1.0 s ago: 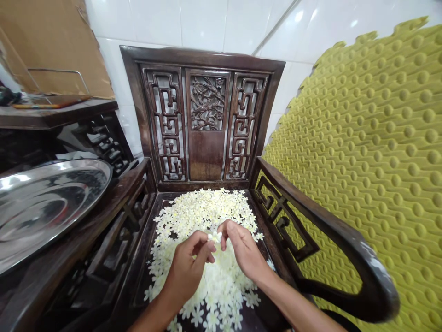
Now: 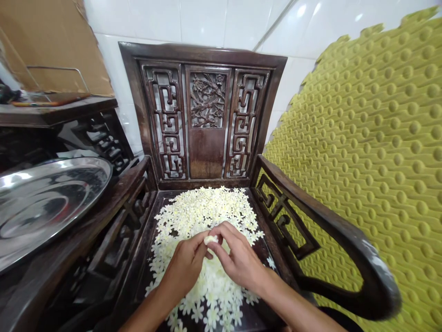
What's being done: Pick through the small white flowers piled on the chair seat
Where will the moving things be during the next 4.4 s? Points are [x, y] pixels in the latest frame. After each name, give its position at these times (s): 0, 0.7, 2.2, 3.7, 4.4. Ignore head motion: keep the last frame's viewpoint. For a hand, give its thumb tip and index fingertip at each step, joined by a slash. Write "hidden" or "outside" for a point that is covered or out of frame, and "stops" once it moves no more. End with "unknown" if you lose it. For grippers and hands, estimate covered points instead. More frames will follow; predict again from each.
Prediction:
left hand: [210, 239]/[219, 233] [218, 244]/[225, 250] [218, 246]/[211, 246] [206, 240]/[208, 255] [204, 240]/[204, 255]
right hand: [214, 240]/[211, 241] [219, 233]/[224, 249] [220, 231]/[224, 246] [216, 231]/[220, 250] [213, 240]/[210, 249]

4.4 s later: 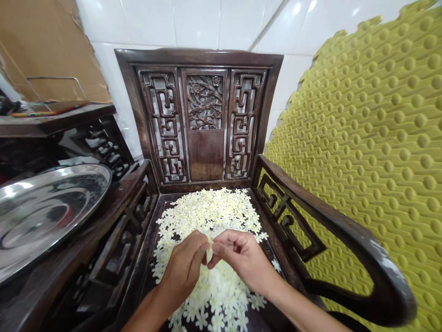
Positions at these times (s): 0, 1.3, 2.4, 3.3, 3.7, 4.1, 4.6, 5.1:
small cream-white flower stack: [209, 249] [212, 249] [213, 250] [216, 249] [215, 248] [206, 238] [213, 241] [210, 243]
left hand: [205, 245]/[205, 260] [206, 244]/[206, 260] [208, 244]/[211, 259] [212, 244]/[215, 253] [210, 244]/[215, 252] [202, 236]/[204, 243] [209, 235]/[215, 238] [209, 232]/[215, 234]
right hand: [213, 245]/[211, 254] [212, 245]/[212, 252] [218, 241]/[215, 250] [224, 245]/[220, 249] [223, 235]/[222, 248] [229, 226]/[228, 235] [225, 231]/[224, 239] [223, 233]/[222, 241]

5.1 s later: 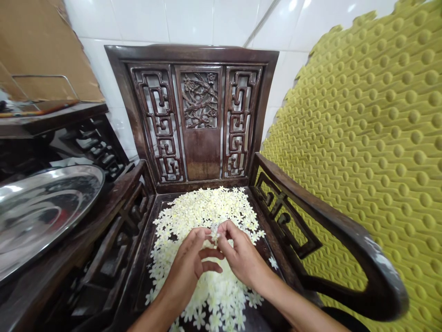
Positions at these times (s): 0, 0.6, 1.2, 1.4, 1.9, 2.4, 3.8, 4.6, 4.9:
small cream-white flower stack: [206, 243] [197, 248] [194, 249] [194, 251] [195, 252] hidden [186, 245] [192, 250] [191, 252]
thin small white flower: [215, 231] [213, 238] [213, 239] [213, 240] [215, 241] [215, 241] [207, 241] [210, 248] [208, 247]
left hand: [204, 233]/[211, 234] [216, 249]/[212, 243] [209, 242]/[213, 246] [210, 243]/[214, 245] [212, 243]/[218, 246] [212, 245]/[219, 250] [202, 239]/[204, 247] [208, 244]/[210, 253] [207, 244]/[210, 253]
right hand: [218, 233]/[218, 241] [217, 235]/[217, 241] [215, 234]/[214, 243] [216, 234]/[216, 243] [216, 235]/[216, 244] [216, 238]/[216, 244] [212, 238]/[211, 240] [215, 242]/[213, 249] [209, 242]/[209, 253]

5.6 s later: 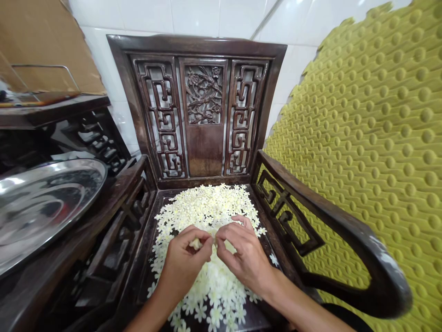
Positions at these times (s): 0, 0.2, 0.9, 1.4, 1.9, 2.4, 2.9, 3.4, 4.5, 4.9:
small cream-white flower stack: [195, 243] [195, 242] [195, 242] [196, 242] [194, 241] [185, 236] [210, 237] [215, 232] [213, 235] [211, 235]
left hand: [212, 239]/[214, 246] [213, 236]/[213, 247] [213, 235]/[216, 243] [214, 237]/[215, 244] [213, 237]/[213, 245] [205, 229]/[200, 238] [205, 225]/[217, 227] [213, 233]/[217, 229] [216, 238]/[215, 239] [213, 236]/[217, 235]
right hand: [221, 239]/[217, 246] [222, 237]/[218, 245] [222, 235]/[221, 243] [222, 233]/[220, 242] [217, 235]/[216, 247] [220, 234]/[222, 230] [218, 236]/[213, 238] [220, 229]/[215, 231] [219, 234]/[216, 239] [214, 237]/[215, 243]

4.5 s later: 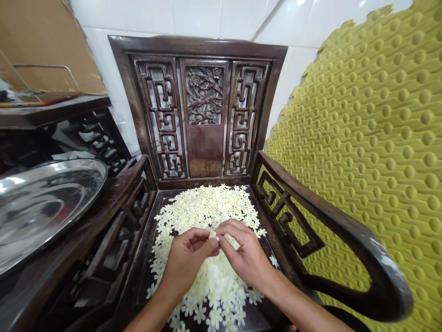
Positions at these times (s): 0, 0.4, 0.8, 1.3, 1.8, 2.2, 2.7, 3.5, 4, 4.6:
small cream-white flower stack: [213, 236] [211, 236] [212, 237] [212, 237] [211, 237] [217, 231] [218, 226] [214, 232] [211, 233] [215, 234]
left hand: [216, 239]/[215, 240] [213, 237]/[217, 236] [212, 236]/[215, 243] [212, 234]/[214, 245] [209, 234]/[208, 244] [210, 231]/[213, 241] [202, 227]/[199, 224] [221, 242]/[217, 238] [212, 234]/[216, 238] [212, 234]/[219, 238]
right hand: [219, 235]/[216, 240] [214, 238]/[215, 244] [215, 240]/[217, 245] [217, 239]/[217, 241] [215, 242]/[218, 242] [218, 236]/[217, 238] [221, 228]/[218, 235] [216, 237]/[215, 233] [216, 237]/[213, 235] [218, 237]/[219, 249]

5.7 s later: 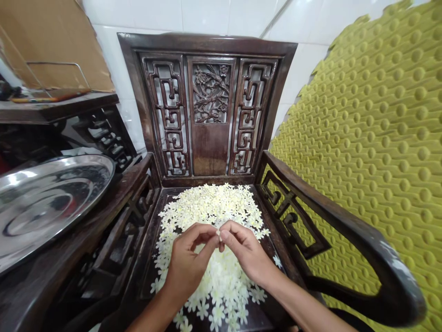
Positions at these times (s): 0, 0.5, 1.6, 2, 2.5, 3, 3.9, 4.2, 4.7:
left hand: [219, 236]/[218, 235] [210, 237]/[223, 233] [225, 241]/[226, 236] [222, 239]/[218, 234] [227, 241]/[226, 234] [216, 231]/[218, 234] [219, 234]/[220, 234] [223, 239]/[218, 236] [221, 234]/[215, 236]
right hand: [221, 231]/[220, 244] [225, 226]/[220, 247] [226, 227]/[230, 248] [228, 224]/[226, 245] [225, 227]/[213, 230] [223, 230]/[220, 225] [227, 228]/[224, 236] stops

